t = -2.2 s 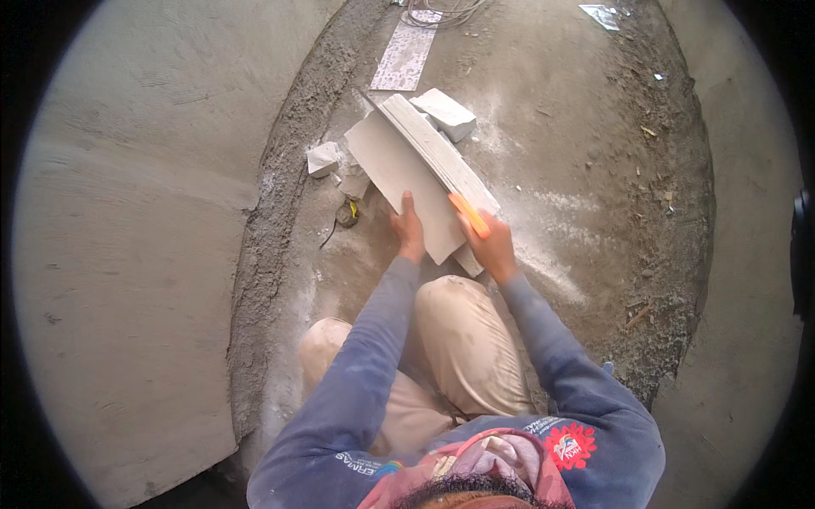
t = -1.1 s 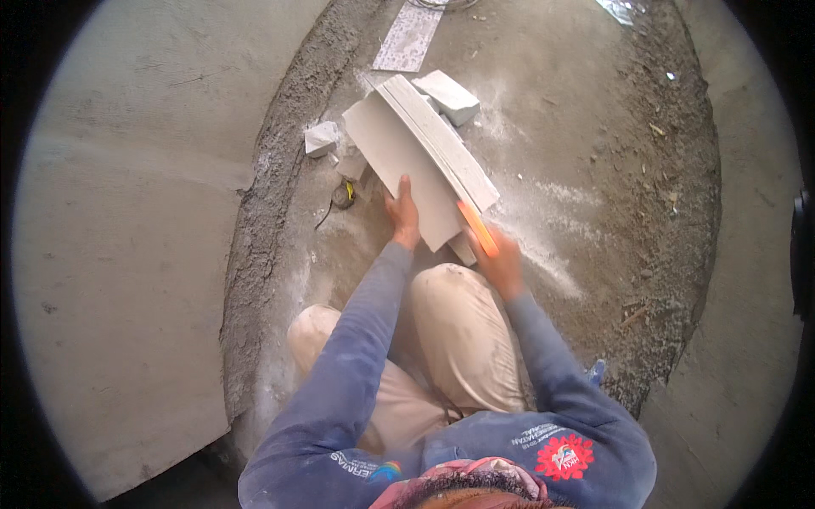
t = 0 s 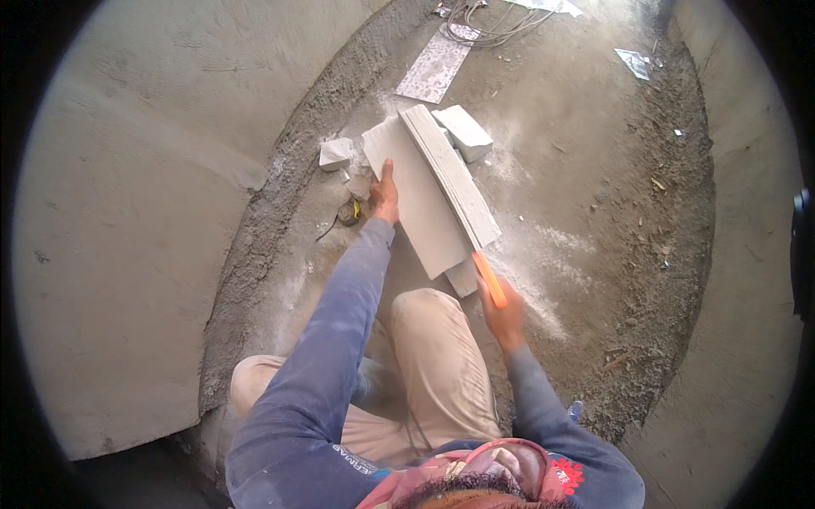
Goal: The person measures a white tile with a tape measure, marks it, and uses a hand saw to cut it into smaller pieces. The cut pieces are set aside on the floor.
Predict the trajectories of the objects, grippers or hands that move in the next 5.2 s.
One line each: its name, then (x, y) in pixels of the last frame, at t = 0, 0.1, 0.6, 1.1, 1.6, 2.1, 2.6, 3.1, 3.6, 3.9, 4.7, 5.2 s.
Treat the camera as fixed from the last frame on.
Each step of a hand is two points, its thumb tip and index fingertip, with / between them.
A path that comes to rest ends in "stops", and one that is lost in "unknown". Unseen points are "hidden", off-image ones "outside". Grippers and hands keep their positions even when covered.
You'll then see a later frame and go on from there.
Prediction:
hand saw with orange handle: (466, 235) (466, 188) (451, 183) (473, 237) (488, 272) (458, 219) (435, 148) (441, 166) (473, 237) (438, 166) (479, 258) (484, 256)
large white grooved block: (430, 188) (454, 190) (436, 179) (438, 189) (436, 191) (431, 189) (442, 183) (444, 184) (439, 190) stops
right hand: (482, 281)/(487, 281) (478, 234)/(485, 238) (469, 238)/(477, 240) (486, 289)/(494, 293) (493, 321)/(502, 318) (470, 266)/(479, 260) (440, 185)/(452, 165) (446, 199)/(453, 177) (484, 272)/(490, 246) (453, 205)/(457, 184) (488, 301)/(495, 276) (490, 297)/(497, 271)

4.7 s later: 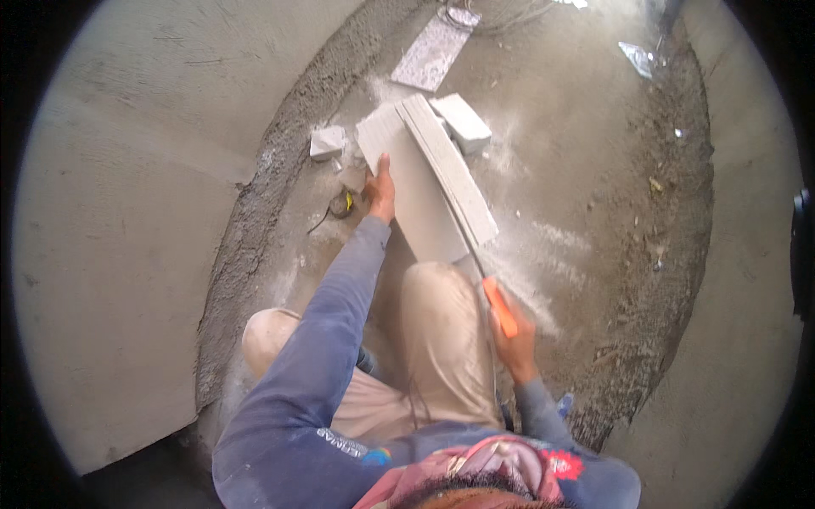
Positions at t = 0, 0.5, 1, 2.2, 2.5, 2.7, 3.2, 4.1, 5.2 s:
hand saw with orange handle: (476, 260) (481, 258) (441, 179) (469, 225) (495, 302) (476, 254) (483, 272) (487, 289) (470, 232)
left hand: (384, 156)/(371, 161) (387, 153)/(381, 157) (388, 154)/(385, 161) (413, 184)/(407, 179) (412, 194)/(401, 192) (418, 193)/(408, 192) (417, 193)/(410, 191) (413, 191)/(404, 189) (416, 190)/(405, 186)
right hand: (485, 303)/(492, 279) (487, 299)/(494, 273) (458, 227)/(464, 204) (477, 267)/(489, 244) (502, 345)/(513, 322) (487, 303)/(497, 279) (490, 325)/(501, 300) (495, 338)/(502, 316) (478, 279)/(485, 257)

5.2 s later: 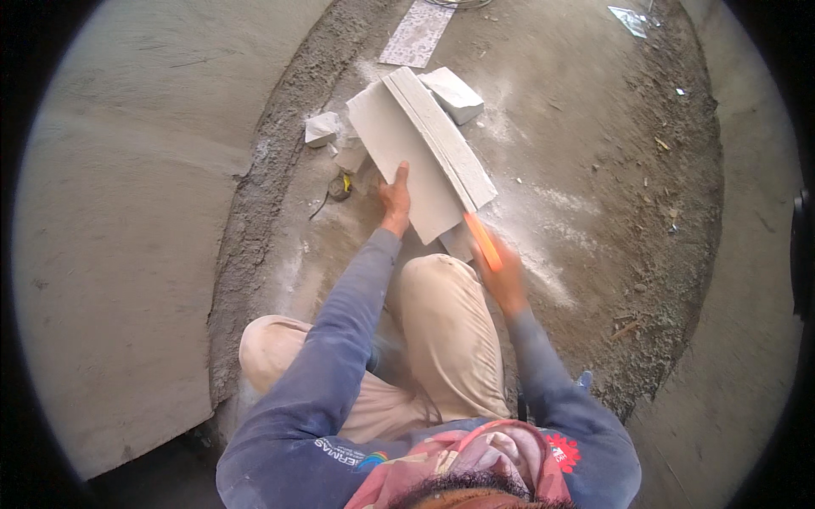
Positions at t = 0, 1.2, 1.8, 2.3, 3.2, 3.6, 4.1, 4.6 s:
hand saw with orange handle: (458, 200) (492, 268) (478, 224) (479, 231) (473, 229) (442, 162) (456, 186) (473, 219)
right hand: (472, 248)/(477, 225) (497, 297)/(501, 278) (489, 278)/(499, 254) (496, 291)/(504, 269) (493, 284)/(499, 264) (455, 210)/(462, 189) (466, 230)/(473, 212) (484, 270)/(493, 245)

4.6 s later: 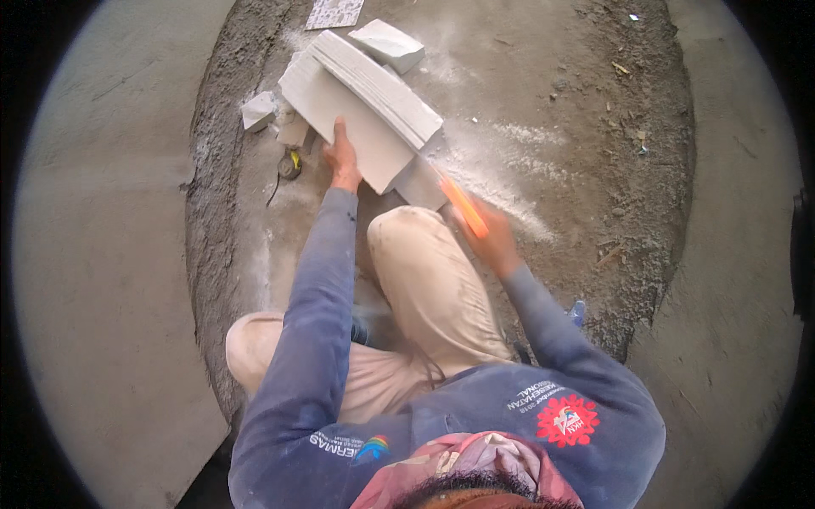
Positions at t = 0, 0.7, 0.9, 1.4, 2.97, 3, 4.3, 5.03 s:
hand saw with orange handle: (432, 167) (435, 167) (455, 196) (471, 211) (386, 123) (394, 124) (344, 73) (408, 146)
right hand: (454, 218)/(458, 191) (460, 219)/(465, 192) (473, 243)/(476, 215) (480, 246)/(484, 218) (420, 170)/(425, 139) (424, 172)/(430, 141) (375, 106)/(385, 89) (435, 191)/(441, 165)

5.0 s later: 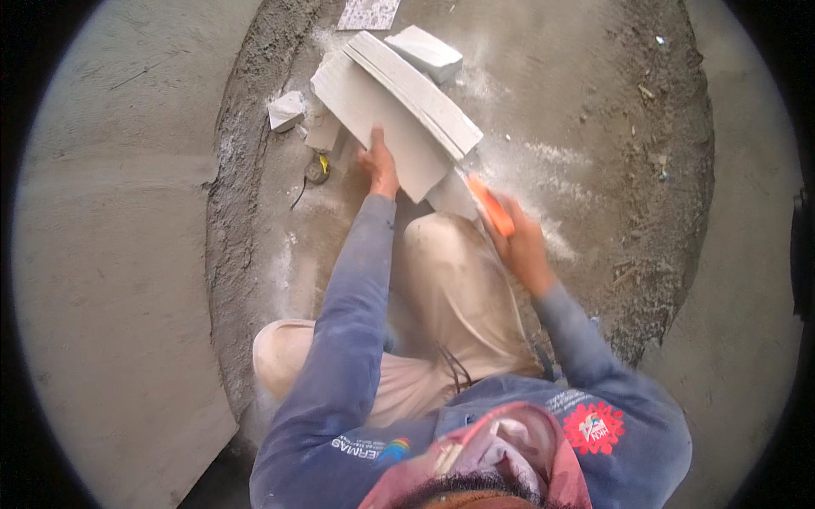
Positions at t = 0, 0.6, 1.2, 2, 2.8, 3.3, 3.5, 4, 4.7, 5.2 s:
hand saw with orange handle: (458, 167) (428, 112) (451, 154) (415, 112) (453, 152) (462, 164) (496, 227) (505, 231) (495, 228) (508, 236)
right hand: (481, 213)/(489, 189) (452, 160)/(462, 143) (475, 203)/(486, 180) (439, 155)/(449, 138) (478, 206)/(486, 182) (483, 215)/(490, 191) (512, 270)/(520, 242) (514, 267)/(519, 242) (511, 273)/(517, 248) (517, 277)/(524, 250)

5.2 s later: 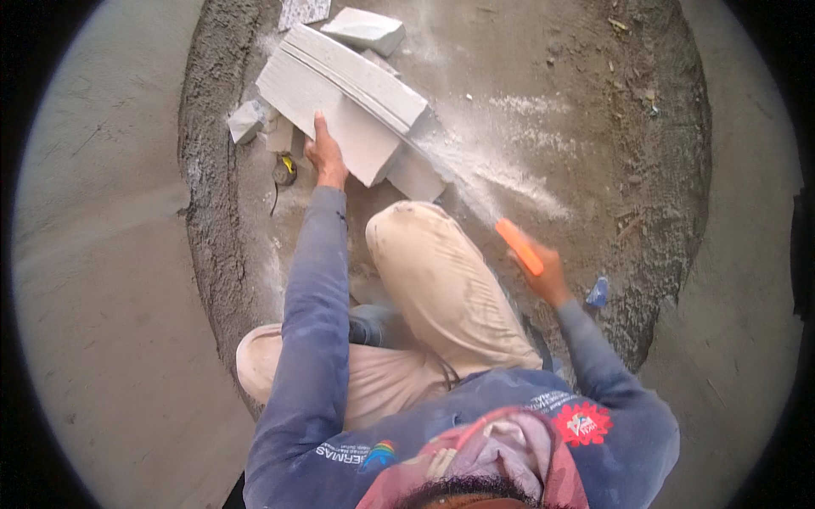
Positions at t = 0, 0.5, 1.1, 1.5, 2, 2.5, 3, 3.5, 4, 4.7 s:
hand saw with orange handle: (478, 202) (457, 178) (437, 163) (437, 165) (476, 201) (467, 192) (442, 160) (410, 127) (346, 86) (381, 132)
left hand: (315, 117)/(317, 119) (319, 109)/(318, 112) (324, 111)/(326, 114) (319, 113)/(318, 115) (314, 110)/(316, 114) (316, 111)/(316, 118) (322, 106)/(322, 111) (321, 103)/(317, 112) (329, 101)/(326, 119) (323, 109)/(321, 113)
right hand: (496, 245)/(498, 214) (493, 218)/(491, 194) (480, 214)/(477, 193) (483, 221)/(478, 197) (505, 241)/(502, 217) (499, 232)/(492, 206) (482, 207)/(475, 183) (459, 176)/(450, 147) (371, 115)/(379, 97) (403, 161)/(395, 131)

